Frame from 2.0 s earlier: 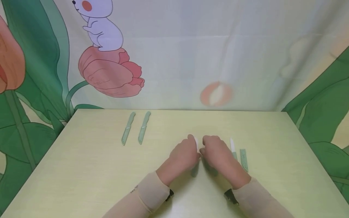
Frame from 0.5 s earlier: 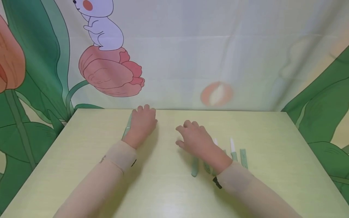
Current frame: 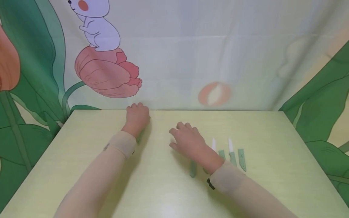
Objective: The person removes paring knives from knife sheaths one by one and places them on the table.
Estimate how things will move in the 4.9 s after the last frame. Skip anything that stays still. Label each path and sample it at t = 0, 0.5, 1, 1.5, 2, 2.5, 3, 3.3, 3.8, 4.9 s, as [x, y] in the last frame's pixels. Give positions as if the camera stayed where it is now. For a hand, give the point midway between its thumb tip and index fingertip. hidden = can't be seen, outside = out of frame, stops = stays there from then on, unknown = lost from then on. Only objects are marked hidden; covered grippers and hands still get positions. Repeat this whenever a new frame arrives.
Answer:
paring knife with green handle: hidden hidden hidden [154, 129] [159, 130] [161, 124] [167, 119] [170, 118] [174, 120] [182, 130]
green knife sheath: [140, 138] [140, 138] [144, 138] [158, 140] [163, 137] [167, 132] [176, 127] [181, 126] [187, 126] [196, 130]
left hand: [144, 114] [143, 113] [143, 114] [148, 119] [152, 120] [155, 117] [157, 112] [159, 112] [164, 115] [168, 127]
right hand: [168, 135] [167, 136] [165, 136] [164, 139] [165, 140] [170, 134] [178, 130] [183, 129] [187, 129] [195, 129]

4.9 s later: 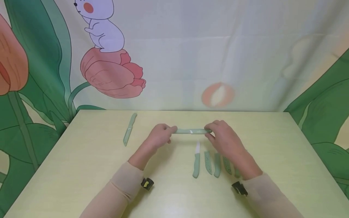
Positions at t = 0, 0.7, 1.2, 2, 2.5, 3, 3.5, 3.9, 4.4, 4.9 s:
paring knife with green handle: [185, 131] [186, 133] [187, 133] [188, 134] [188, 134] [189, 134] [192, 137] stops
green knife sheath: [200, 131] [200, 133] [201, 133] [199, 134] [199, 134] [200, 135] [199, 138] stops
left hand: [171, 128] [172, 129] [176, 125] [180, 131] [179, 132] [179, 133] [182, 136] stops
right hand: [198, 130] [199, 132] [200, 132] [198, 132] [198, 133] [195, 132] [192, 136] stops

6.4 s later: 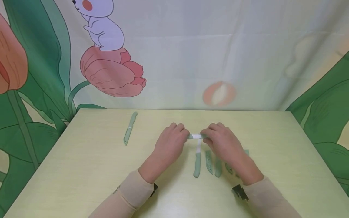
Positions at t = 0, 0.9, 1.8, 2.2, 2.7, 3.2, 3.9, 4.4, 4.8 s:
paring knife with green handle: [191, 136] [189, 135] [186, 134] [185, 133] [183, 132] [180, 133] [178, 139] [178, 144] [180, 147]
green knife sheath: [204, 136] [208, 135] [210, 134] [210, 134] [210, 133] [208, 134] [196, 140] [189, 157] [188, 163]
left hand: [180, 135] [178, 134] [176, 133] [174, 132] [173, 132] [169, 134] [170, 139] [171, 142] [172, 146]
right hand: [196, 135] [199, 134] [200, 133] [201, 133] [201, 132] [198, 132] [187, 136] [183, 143] [183, 148]

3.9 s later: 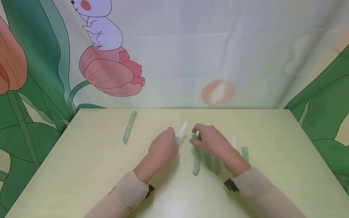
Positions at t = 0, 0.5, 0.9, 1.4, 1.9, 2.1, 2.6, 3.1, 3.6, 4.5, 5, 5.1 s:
paring knife with green handle: [178, 138] [178, 142] [180, 145] [182, 144] [183, 144] [183, 144] [182, 143] [180, 163] stops
green knife sheath: [195, 139] [189, 155] [188, 161] [189, 163] [189, 164] stops
left hand: [169, 138] [170, 141] [171, 144] [175, 145] [177, 145] [177, 145] [175, 144] [171, 139] [161, 130] [144, 120] [137, 116] [136, 116]
right hand: [186, 134] [182, 141] [182, 146] [182, 147] [183, 147] [183, 148] [183, 146] [183, 140] [182, 135] [168, 140] [165, 139] [164, 139]

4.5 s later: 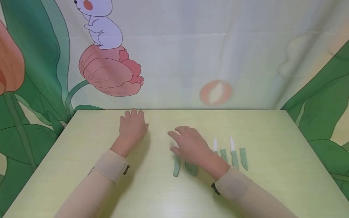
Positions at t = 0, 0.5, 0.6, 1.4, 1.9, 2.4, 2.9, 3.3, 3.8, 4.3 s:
paring knife with green handle: hidden hidden hidden hidden hidden [142, 132] [152, 131] [154, 126] [157, 117] [163, 115]
green knife sheath: hidden hidden hidden hidden hidden [145, 142] [157, 140] [159, 136] [164, 127] [173, 124]
left hand: [143, 120] [135, 116] [134, 116] [131, 114] [132, 116] [139, 122] [148, 124] [149, 121] [150, 113] [157, 111]
right hand: [167, 137] [164, 137] [163, 136] [163, 136] [162, 137] [161, 140] [160, 142] [163, 138] [169, 131] [176, 129]

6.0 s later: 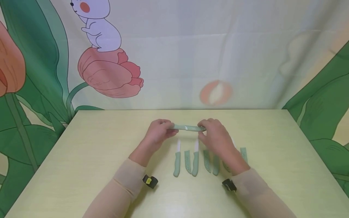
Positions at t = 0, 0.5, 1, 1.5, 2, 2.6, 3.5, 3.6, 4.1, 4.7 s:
paring knife with green handle: [180, 127] [182, 129] [182, 129] [183, 128] [183, 128] [185, 128] [186, 131] stops
left hand: [169, 122] [171, 124] [171, 123] [172, 120] [177, 125] [177, 127] [177, 130] stops

